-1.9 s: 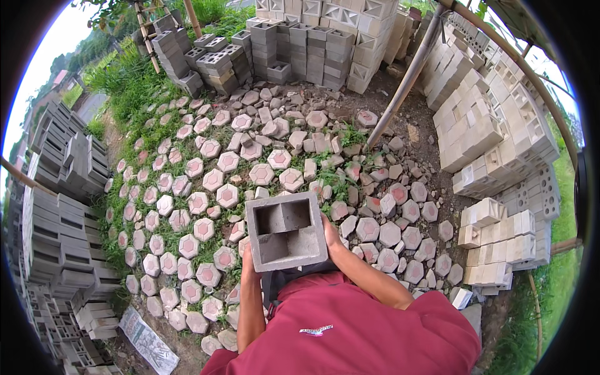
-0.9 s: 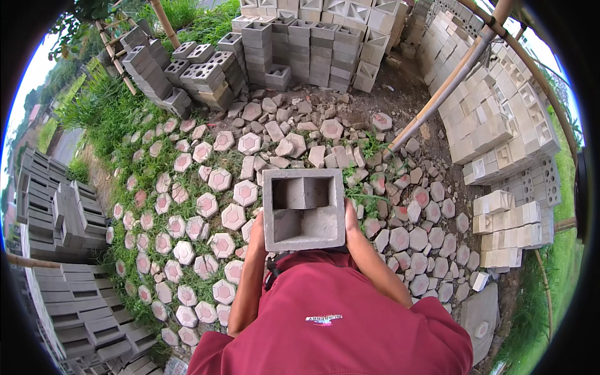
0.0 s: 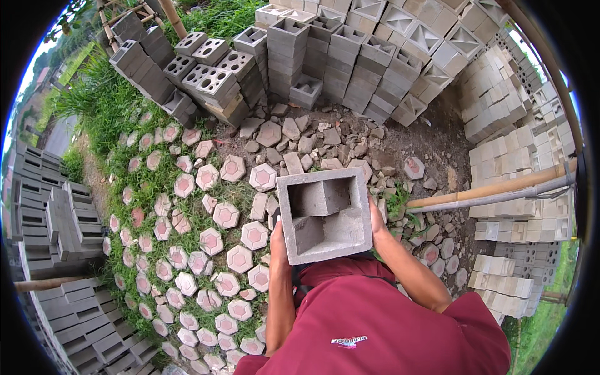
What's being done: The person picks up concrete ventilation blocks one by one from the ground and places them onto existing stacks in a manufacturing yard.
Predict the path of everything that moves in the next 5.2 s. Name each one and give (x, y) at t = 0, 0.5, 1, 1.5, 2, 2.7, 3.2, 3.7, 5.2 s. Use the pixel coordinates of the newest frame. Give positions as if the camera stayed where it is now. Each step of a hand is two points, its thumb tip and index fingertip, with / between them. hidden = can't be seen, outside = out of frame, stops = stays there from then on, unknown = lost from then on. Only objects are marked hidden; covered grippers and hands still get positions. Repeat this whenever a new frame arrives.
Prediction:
gray square concrete ventilation block: (324, 215) (306, 147) (280, 105) (305, 95) (314, 90) (308, 86) (309, 84) (314, 83) hidden
left hand: (278, 221)/(294, 219) (269, 142)/(279, 147) (255, 103)/(262, 108) (283, 94)/(288, 99) (278, 93)/(284, 94) (289, 91)/(295, 90) (290, 89)/(296, 88) (297, 86)/(302, 91) (255, 217)/(254, 212)
right hand: (366, 194)/(348, 194) (341, 138)/(329, 140) (299, 99)/(298, 106) (318, 89)/(318, 93) (327, 90)/(327, 92) (319, 86)/(320, 88) (318, 84)/(320, 86) (322, 80)/(324, 85) (224, 177)/(228, 178)

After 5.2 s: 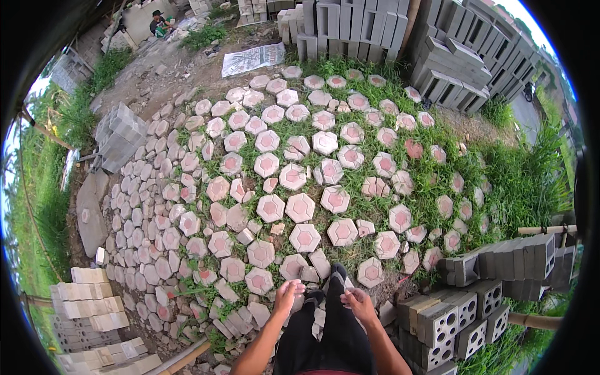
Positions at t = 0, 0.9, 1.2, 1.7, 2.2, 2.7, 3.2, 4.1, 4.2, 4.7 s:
left hand: (294, 281)/(300, 282) (234, 229)/(242, 225) (197, 186)/(205, 183) (160, 145)/(166, 144) (132, 117)/(137, 117) (129, 111)/(133, 112) (102, 105)/(105, 105) (103, 115)/(104, 118) (103, 115)/(103, 118) (102, 128)/(105, 131)
right hand: (347, 292)/(345, 291) (274, 198)/(276, 195) (227, 141)/(231, 140) (176, 120)/(178, 120) (148, 91)/(148, 93) (141, 95)/(144, 95) (123, 89)/(125, 91) (106, 97)/(108, 99) (105, 98)/(107, 99) (118, 100)/(119, 102)

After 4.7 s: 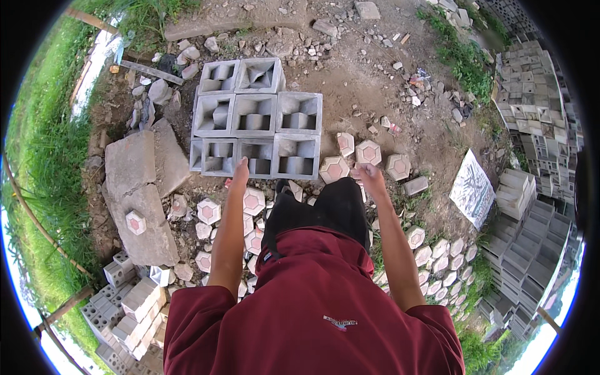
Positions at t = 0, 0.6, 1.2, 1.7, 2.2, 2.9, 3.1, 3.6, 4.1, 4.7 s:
gray square concrete ventilation block: (296, 157) (305, 167) (307, 192) (309, 202) (389, 216) (439, 275) (437, 290) (412, 334) (413, 363) outside
left hand: (248, 158)/(250, 160) (269, 150)/(258, 146) (271, 161)/(283, 169) (275, 158)/(292, 164) (376, 164)/(380, 174) (465, 249)/(456, 259) (468, 274)/(453, 283) (440, 331)/(427, 334) (436, 359)/(426, 361) outside
right hand: (359, 166)/(356, 168) (336, 153)/(331, 161) (342, 175)/(330, 179) (360, 207)/(349, 196) (431, 239)/(416, 224) (429, 312)/(433, 299) (417, 323)/(423, 312) (388, 357)/(391, 348) outside/(398, 370) outside

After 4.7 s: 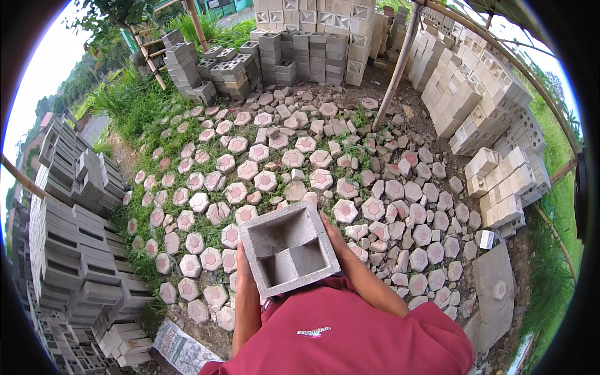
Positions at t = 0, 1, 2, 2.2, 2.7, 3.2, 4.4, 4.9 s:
gray square concrete ventilation block: (289, 247) (259, 101) (258, 50) (263, 43) (270, 34) (277, 49) (285, 59) (286, 57)
left hand: (239, 236)/(255, 228) (227, 103)/(241, 106) (250, 45)/(259, 51) (253, 40)/(261, 46) (258, 33)/(265, 38) (267, 54)/(268, 58) (272, 68)/(278, 69) (273, 65)/(278, 66)
right hand: (324, 211)/(309, 217) (282, 94)/(279, 100) (272, 58)/(275, 58) (276, 49)/(278, 51) (283, 36)/(285, 38) (289, 49)/(289, 52) (291, 60)/(293, 61) (292, 60)/(293, 61)

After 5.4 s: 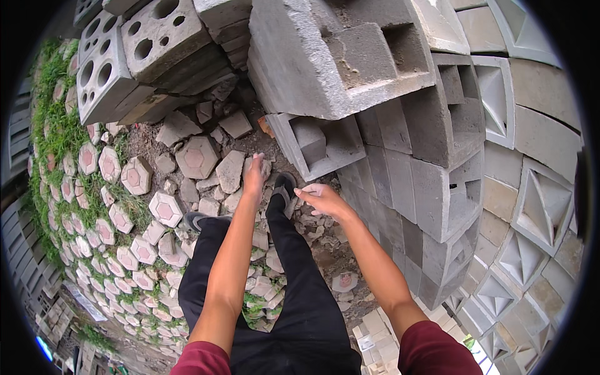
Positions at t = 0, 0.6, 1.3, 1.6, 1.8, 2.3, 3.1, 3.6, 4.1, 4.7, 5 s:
left hand: (253, 155)/(260, 154) (141, 265)/(149, 255) (132, 365)/(129, 355) outside/(115, 373) outside outside outside outside outside stops
right hand: (296, 191)/(302, 194) (143, 251)/(150, 240) (99, 336)/(101, 328) (78, 340)/(80, 334) (84, 355)/(85, 350) (99, 371)/(98, 366) outside outside outside outside outside

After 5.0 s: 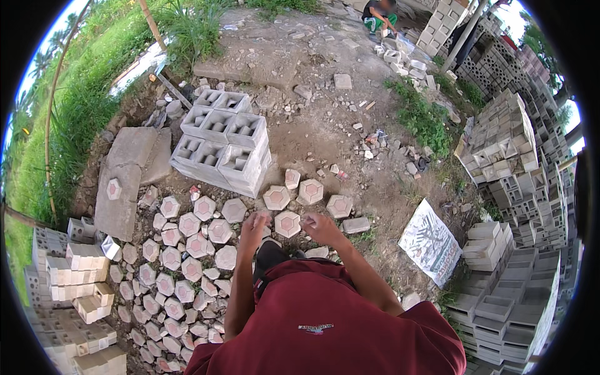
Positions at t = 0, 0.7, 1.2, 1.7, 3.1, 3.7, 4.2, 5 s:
gray square concrete ventilation block: (246, 129) (246, 129) (246, 129) (246, 129) (250, 123) (250, 191) (248, 278) (250, 366)
left hand: (263, 215)/(266, 219) (253, 130)/(255, 135) (222, 132)/(229, 135) (229, 150)/(232, 152) (260, 147)/(255, 149) (279, 216)/(268, 214) (287, 297)/(272, 295) outside/(274, 373)
right hand: (302, 224)/(305, 219) (287, 138)/(290, 140) (263, 111)/(268, 121) (254, 114)/(260, 117) (228, 118)/(232, 127) (211, 192)/(226, 203) (205, 291)/(226, 296) (219, 373)/(233, 370)

